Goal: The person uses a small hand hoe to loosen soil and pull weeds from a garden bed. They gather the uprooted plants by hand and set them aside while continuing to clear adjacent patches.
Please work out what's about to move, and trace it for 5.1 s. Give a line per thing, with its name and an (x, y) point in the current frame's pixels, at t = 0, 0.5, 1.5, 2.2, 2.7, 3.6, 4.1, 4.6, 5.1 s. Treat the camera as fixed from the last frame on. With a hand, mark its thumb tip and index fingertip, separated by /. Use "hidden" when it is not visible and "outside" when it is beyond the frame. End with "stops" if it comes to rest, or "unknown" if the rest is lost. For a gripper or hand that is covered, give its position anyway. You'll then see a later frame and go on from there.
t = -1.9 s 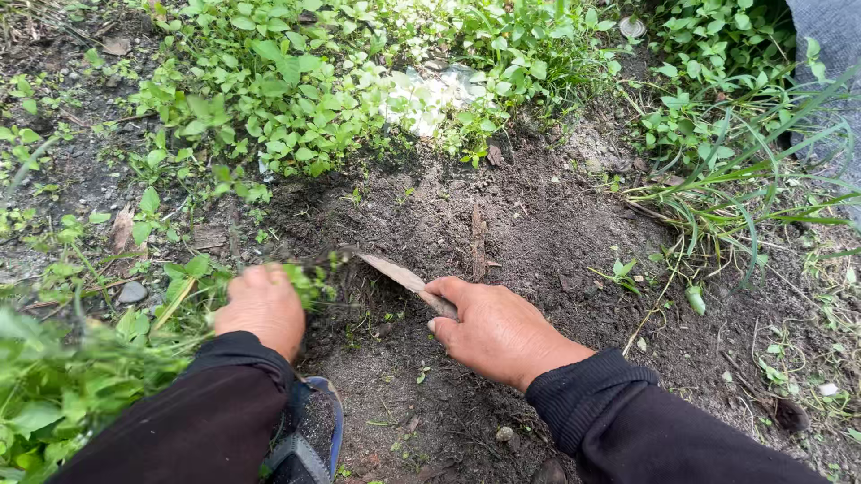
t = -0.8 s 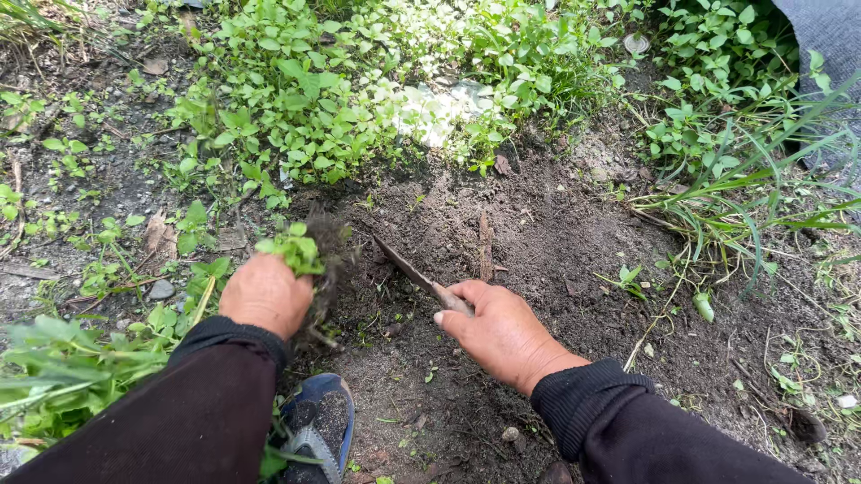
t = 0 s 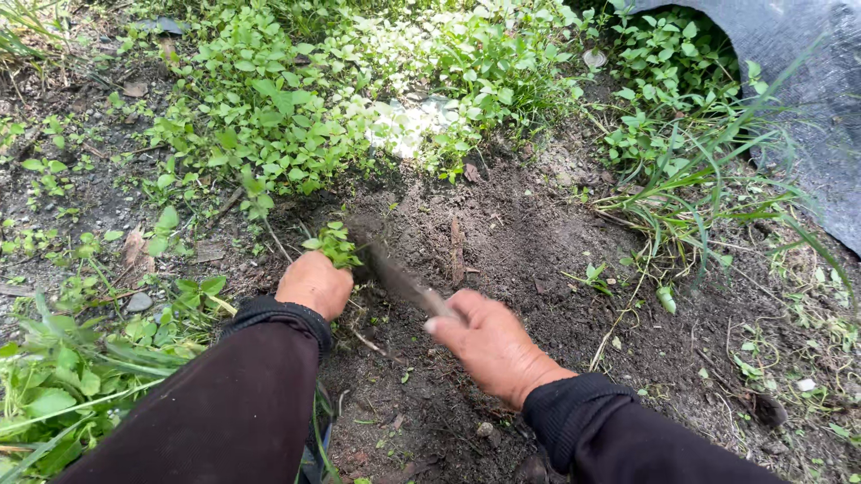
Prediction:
small rusty hand hoe: (404, 282) (427, 284) (407, 289) (344, 314) (337, 333) (402, 345) (388, 272) (369, 240) (345, 198)
weed clump with soil-covered roots: (334, 246) (332, 245) (189, 339) (179, 324) (172, 313) (172, 313) (172, 313) (172, 313) hidden
dark flat wooden stick: hidden hidden hidden hidden hidden (359, 321) (293, 236) (321, 213) (290, 227)
left hand: (340, 270)/(325, 278) (345, 269)/(326, 278) (222, 372)/(176, 338) (223, 266)/(220, 266) (278, 343)/(277, 326) (337, 358)/(331, 331) (310, 259)/(297, 260) (320, 230)/(311, 236) (306, 194)/(286, 188)
right hand: (427, 326)/(435, 330) (445, 319)/(453, 329) (431, 322)/(443, 324) (381, 331)/(391, 347) (366, 356)/(378, 377) (445, 354)/(454, 369) (432, 291)/(431, 309) (405, 253)/(405, 272) (374, 211)/(372, 229)

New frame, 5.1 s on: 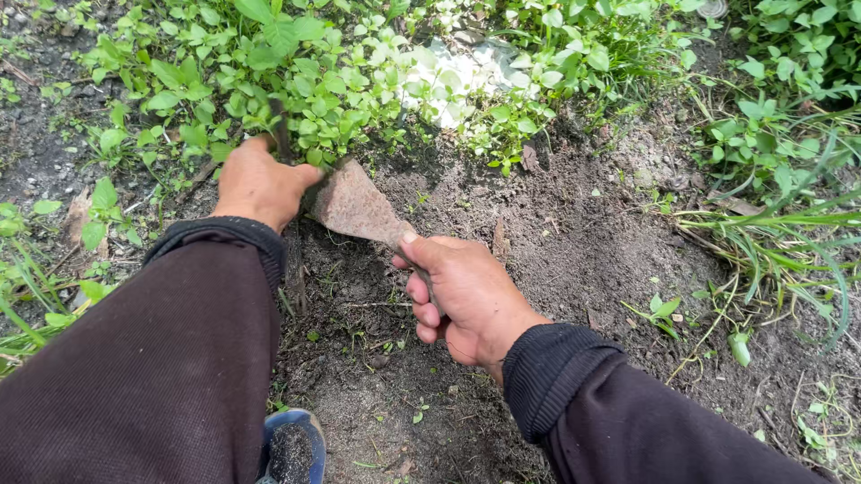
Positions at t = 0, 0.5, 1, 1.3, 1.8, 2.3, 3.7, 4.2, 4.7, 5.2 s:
small rusty hand hoe: (366, 215) (354, 210) (386, 214) (391, 203) (377, 201) (412, 204) (423, 206) (421, 193) (464, 217) (461, 216)
dark flat wooden stick: (288, 215) (260, 223) (238, 230) hidden hidden hidden hidden hidden hidden hidden
bunch of leafy green weeds: (320, 132) (307, 123) (249, 100) (319, 117) (322, 124) (264, 70) (353, 118) (374, 116) (354, 94) (434, 152)
left hand: (312, 173)/(286, 159) (304, 163)/(291, 161) (251, 146)/(251, 135) (325, 159)/(293, 131) (318, 160)/(319, 165) (284, 102)/(280, 118) (358, 157)/(343, 137) (367, 160)/(357, 146) (361, 121)/(354, 126) (422, 174)/(400, 141)
right hand: (407, 239)/(400, 264) (388, 237)/(387, 269) (431, 252)/(429, 274) (435, 235)/(423, 255) (399, 236)/(405, 261) (451, 244)/(444, 263) (459, 244)/(454, 267) (444, 230)/(440, 256) (496, 269)/(485, 290) (482, 252)/(478, 272)

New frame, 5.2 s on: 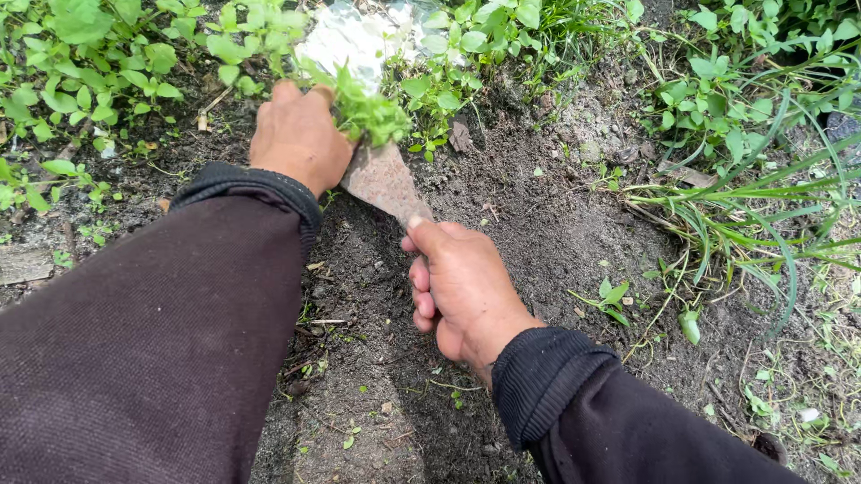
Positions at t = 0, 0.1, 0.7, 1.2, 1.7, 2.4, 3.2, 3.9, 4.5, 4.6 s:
small rusty hand hoe: (387, 186) (384, 181) (391, 178) (393, 183) (395, 184) (487, 236) (470, 219) (461, 204) (428, 191) (427, 190)
bunch of leafy green weeds: (366, 110) (349, 99) (200, 56) (370, 113) (292, 70) (340, 104) (426, 125) (348, 78) (409, 103) (401, 102)
left hand: (352, 137)/(325, 99) (338, 131)/(320, 99) (231, 79)/(238, 87) (353, 138)/(330, 103) (306, 93)/(303, 106) (351, 133)/(338, 134) (413, 159)/(399, 136) (358, 111)/(352, 103) (374, 126)/(372, 103) (370, 126)/(369, 107)
right hand: (413, 226)/(411, 248) (411, 224)/(410, 249) (430, 231)/(428, 251) (421, 225)/(417, 246) (433, 241)/(436, 266) (546, 287)/(535, 307) (491, 265)/(488, 281) (503, 257)/(499, 276) (448, 231)/(448, 257) (448, 234)/(450, 260)

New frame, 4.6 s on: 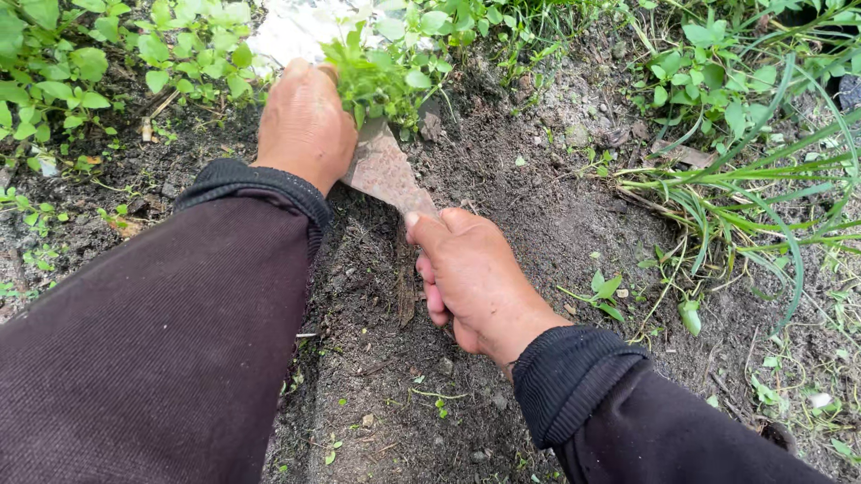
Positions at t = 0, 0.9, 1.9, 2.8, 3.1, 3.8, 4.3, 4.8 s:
small rusty hand hoe: (387, 175) (441, 184) (419, 183) (452, 281) (406, 318) (396, 322) (408, 320) (366, 337)
dark flat wooden stick: hidden hidden hidden (115, 308) outside hidden hidden hidden
bunch of leafy green weeds: (369, 81) (384, 75) (345, 58) (290, 217) (191, 224) (297, 279) (255, 312) (316, 370)
left hand: (337, 108)/(335, 88) (371, 107)/(364, 95) (339, 95)/(334, 92) (286, 236)/(274, 236) (209, 259)/(142, 250) (285, 311)/(270, 271) (233, 337)/(224, 296) (270, 370)/(303, 335)
right hand: (412, 221)/(416, 249) (466, 248)/(461, 266) (449, 263)/(471, 250) (515, 316)/(551, 309) (464, 357)/(486, 344) (442, 373)/(467, 339) (465, 361)/(489, 335) (426, 359)/(441, 339)

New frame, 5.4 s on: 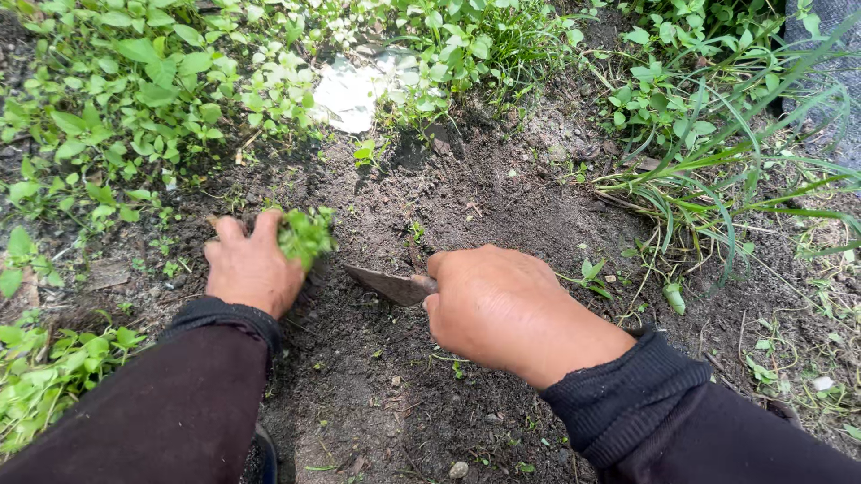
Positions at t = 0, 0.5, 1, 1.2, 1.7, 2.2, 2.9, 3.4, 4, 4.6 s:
bunch of leafy green weeds: (307, 235) (334, 261) (212, 248) (213, 232) (246, 235) (199, 223) (282, 230) (183, 195) (204, 180) (227, 161)
left hand: (303, 251)/(274, 216) (318, 278)/(310, 278) (211, 284)/(156, 253) (196, 272)/(157, 244) (230, 264)/(207, 230) (191, 260)/(159, 245) (285, 253)/(249, 201) (191, 218)/(178, 207) (215, 203)/(209, 202) (218, 196)/(182, 170)

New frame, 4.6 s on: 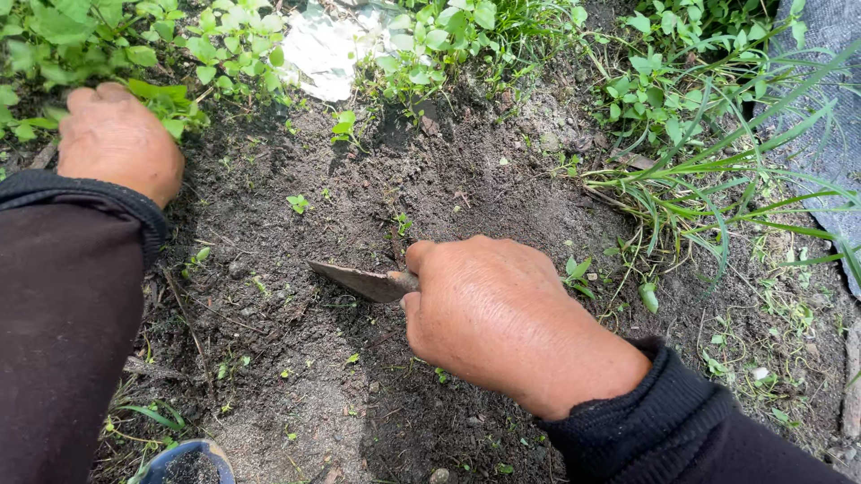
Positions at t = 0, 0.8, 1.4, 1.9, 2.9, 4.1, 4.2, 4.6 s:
small rusty hand hoe: (369, 282) (375, 285) (388, 284) (396, 292) (412, 306) (496, 432) (494, 458) (511, 461)
bunch of leafy green weeds: (167, 108) (274, 162) (219, 204) (152, 195) (278, 194) (262, 298) (270, 302) (394, 327)
left hand: (154, 149)/(106, 112) (269, 180)/(256, 133) (226, 219)/(195, 190) (155, 226)/(114, 220) (263, 218)/(255, 204) (258, 324)/(238, 312) (274, 338)/(241, 321) (386, 345)/(381, 300)
right hand: (415, 303)/(424, 288) (424, 315)/(433, 302) (432, 310)/(449, 297) (442, 339)/(448, 319) (455, 354)/(467, 330) (562, 471)/(564, 452) outside outside

